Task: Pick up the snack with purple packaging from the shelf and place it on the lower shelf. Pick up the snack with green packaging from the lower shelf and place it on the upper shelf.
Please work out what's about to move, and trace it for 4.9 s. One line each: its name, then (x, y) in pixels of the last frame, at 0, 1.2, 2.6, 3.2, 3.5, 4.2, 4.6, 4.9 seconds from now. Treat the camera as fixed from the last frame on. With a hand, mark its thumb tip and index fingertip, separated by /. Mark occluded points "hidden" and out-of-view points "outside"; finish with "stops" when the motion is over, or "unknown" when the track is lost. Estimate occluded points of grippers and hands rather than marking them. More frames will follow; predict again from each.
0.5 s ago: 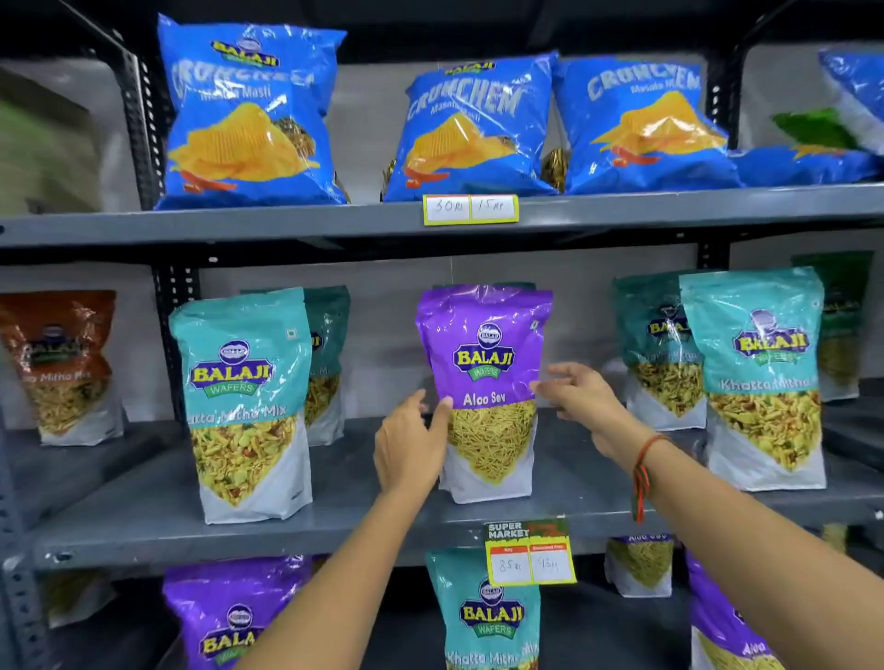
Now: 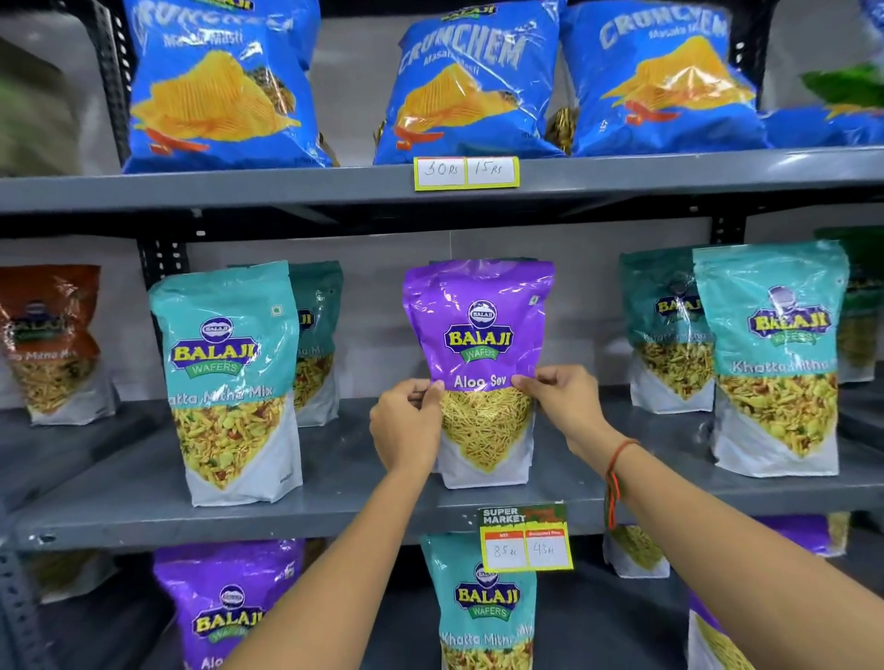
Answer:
purple Balaji Aloo Sev pouch: (481, 373) outside (354, 644) stops
teal-green Balaji Khatta Mitha Mix pouch: (485, 617) (485, 617) (485, 617) (489, 618) (510, 648) (505, 622) (470, 388) (459, 380)
left hand: (438, 380)/(436, 386) outside (406, 669)/(401, 668) (450, 618)/(443, 624) (469, 647)/(471, 659) (441, 633)/(440, 633) (408, 378)/(411, 384) (409, 364)/(408, 365)
right hand: (511, 378)/(513, 387) outside (475, 632)/(474, 628) (532, 620)/(529, 626) (553, 636)/(552, 654) (574, 595)/(567, 610) (530, 366)/(531, 389) (508, 357)/(513, 375)

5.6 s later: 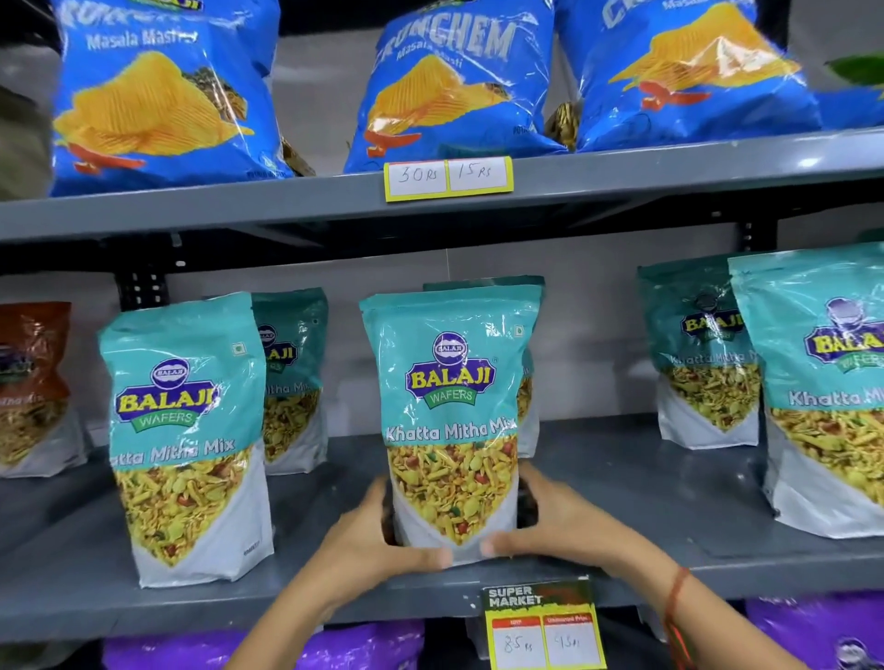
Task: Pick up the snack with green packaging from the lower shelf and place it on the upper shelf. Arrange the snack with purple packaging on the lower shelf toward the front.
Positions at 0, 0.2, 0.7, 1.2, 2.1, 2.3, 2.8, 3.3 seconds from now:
purple Balaji Aloo Sev pouch: (366, 649) (366, 649) (366, 649) (366, 649) outside outside outside outside
teal-green Balaji Khatta Mitha Mix pouch: (452, 423) (454, 421) (509, 409) (512, 401) stops
left hand: (453, 566)/(419, 483) (461, 558)/(426, 484) (519, 526)/(482, 463) (489, 524)/(428, 442) outside outside outside outside
right hand: (479, 553)/(485, 465) (473, 556)/(483, 467) (533, 532)/(535, 454) (539, 488)/(583, 427) outside outside outside outside

